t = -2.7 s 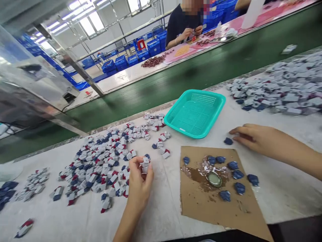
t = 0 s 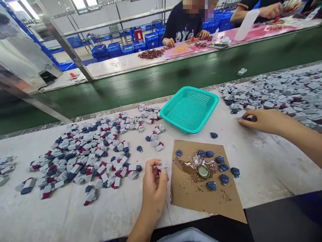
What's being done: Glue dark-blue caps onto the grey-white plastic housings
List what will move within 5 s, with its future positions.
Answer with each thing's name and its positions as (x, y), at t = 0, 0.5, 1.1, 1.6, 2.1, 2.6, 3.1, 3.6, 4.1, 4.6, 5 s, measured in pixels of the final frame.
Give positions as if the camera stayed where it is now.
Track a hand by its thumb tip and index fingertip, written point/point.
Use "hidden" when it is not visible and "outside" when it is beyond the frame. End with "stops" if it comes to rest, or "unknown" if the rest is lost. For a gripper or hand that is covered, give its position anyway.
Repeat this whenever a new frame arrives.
grey-white housing with red insert: (161, 167) (164, 168) (175, 179) (186, 188) (190, 193) (190, 192) (193, 196) (153, 173) (130, 167) hidden hidden
dark-blue cap: (248, 119) (258, 131) (202, 171) (207, 181) (205, 191) (202, 191) (201, 202) hidden hidden hidden hidden
left hand: (163, 168)/(160, 166) (170, 168)/(161, 163) (183, 182)/(175, 173) (197, 194)/(186, 177) (202, 205)/(192, 185) (198, 198)/(194, 193) (190, 191)/(202, 182) (155, 173)/(152, 167) (135, 171)/(136, 167) (73, 165)/(89, 162) (76, 168)/(83, 165)
right hand: (239, 120)/(245, 120) (243, 135)/(247, 133) (205, 171)/(213, 179) (204, 183)/(211, 185) (200, 194)/(208, 196) (196, 186)/(199, 189) (174, 152)/(172, 179) (150, 142)/(148, 155) (145, 139)/(150, 142) (125, 150)/(130, 151) (113, 152)/(118, 142)

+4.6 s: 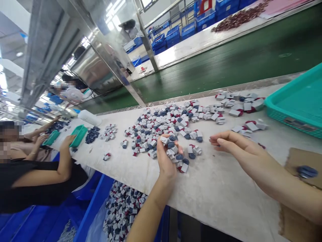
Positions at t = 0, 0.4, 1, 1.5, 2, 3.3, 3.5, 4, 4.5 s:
bunch of capped housings: hidden hidden (162, 149) (165, 155) (117, 203) hidden hidden hidden hidden
grey housing with blue cap: hidden hidden hidden hidden hidden (129, 153) (129, 153) (131, 161) (118, 169)
grey housing with blue cap: hidden hidden hidden hidden hidden (155, 138) (155, 138) (149, 146) (147, 147)
left hand: (160, 137)/(169, 138) (155, 140)/(163, 139) (119, 201)/(109, 201) (178, 171)/(164, 150) (121, 209)/(116, 203) (108, 201)/(100, 193) (132, 162)/(122, 152) (140, 158)/(138, 154) (127, 169)/(121, 169)
right hand: (213, 136)/(208, 139) (184, 136)/(186, 128) (162, 154)/(169, 141) (162, 145)/(166, 137) (117, 213)/(114, 194) (109, 198)/(104, 183) (155, 141)/(155, 132) (158, 142)/(153, 138) (154, 142)/(150, 143)

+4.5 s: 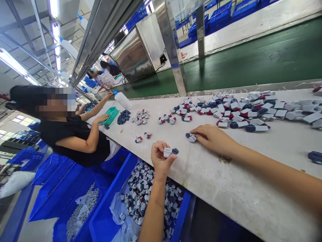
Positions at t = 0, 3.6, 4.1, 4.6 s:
grey-white housing with red insert: hidden (245, 65) (267, 81) (273, 81)
left hand: (179, 154)/(163, 153) (246, 71)/(241, 70) (264, 86)/(265, 81) (299, 87)/(289, 83)

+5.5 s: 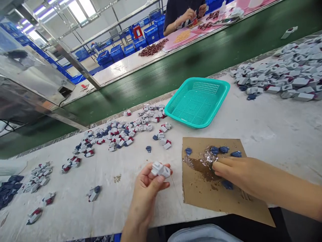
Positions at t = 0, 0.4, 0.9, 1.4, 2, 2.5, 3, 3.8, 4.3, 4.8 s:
dark-blue cap: (213, 166) (215, 185) (214, 190) (203, 191) (209, 203) (212, 208) (215, 213) (127, 166) hidden hidden
grey-white housing with red insert: (160, 170) (189, 183) (200, 194) (192, 190) (198, 193) (200, 199) (201, 204) (123, 175) hidden hidden
left hand: (167, 172)/(162, 165) (198, 190)/(190, 182) (216, 207)/(199, 192) (205, 194)/(199, 191) (191, 187)/(208, 186) (197, 194)/(208, 180) (189, 191)/(205, 200) (130, 171)/(127, 167) unknown
right hand: (222, 169)/(226, 179) (213, 182)/(218, 189) (211, 193)/(213, 199) (198, 183)/(208, 196) (170, 150)/(168, 177) (178, 157)/(183, 191) (193, 141)/(181, 174) unknown

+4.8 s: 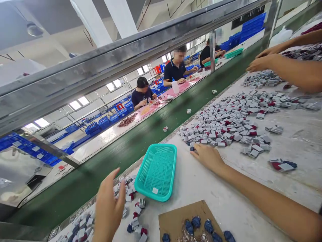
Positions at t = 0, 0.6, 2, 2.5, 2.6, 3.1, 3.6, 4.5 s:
grey-white housing with red insert: (166, 129) (165, 127) outside outside outside outside outside outside
dark-blue cap: (192, 149) (186, 146) (191, 166) (184, 241) outside outside outside outside
left hand: (124, 179)/(121, 170) (167, 132)/(165, 130) outside outside outside outside outside outside
right hand: (191, 152)/(194, 149) (190, 154)/(185, 148) (191, 165)/(189, 164) outside/(192, 234) outside outside outside outside

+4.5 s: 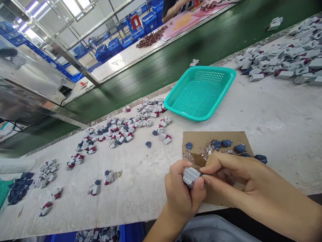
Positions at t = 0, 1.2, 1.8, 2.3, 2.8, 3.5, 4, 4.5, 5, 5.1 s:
grey-white housing with red insert: (192, 177) (205, 179) (205, 189) (218, 198) (199, 209) (173, 185) hidden hidden hidden hidden
dark-blue cap: (202, 175) (212, 189) (220, 193) hidden hidden (187, 189) hidden hidden hidden hidden
grey-white housing with red insert: (194, 63) (194, 63) (194, 63) (194, 63) (194, 63) (194, 63) (194, 63) (194, 63) (134, 51) (126, 17)
left hand: (199, 174)/(190, 164) (196, 172)/(214, 167) (199, 179)/(208, 184) (206, 188)/(220, 174) (186, 193)/(202, 192) (165, 185)/(172, 186) unknown
right hand: (200, 177)/(206, 187) (190, 134)/(189, 171) (194, 140)/(180, 169) (203, 159)/(197, 210) (174, 163)/(181, 210) (160, 142)/(158, 170) unknown

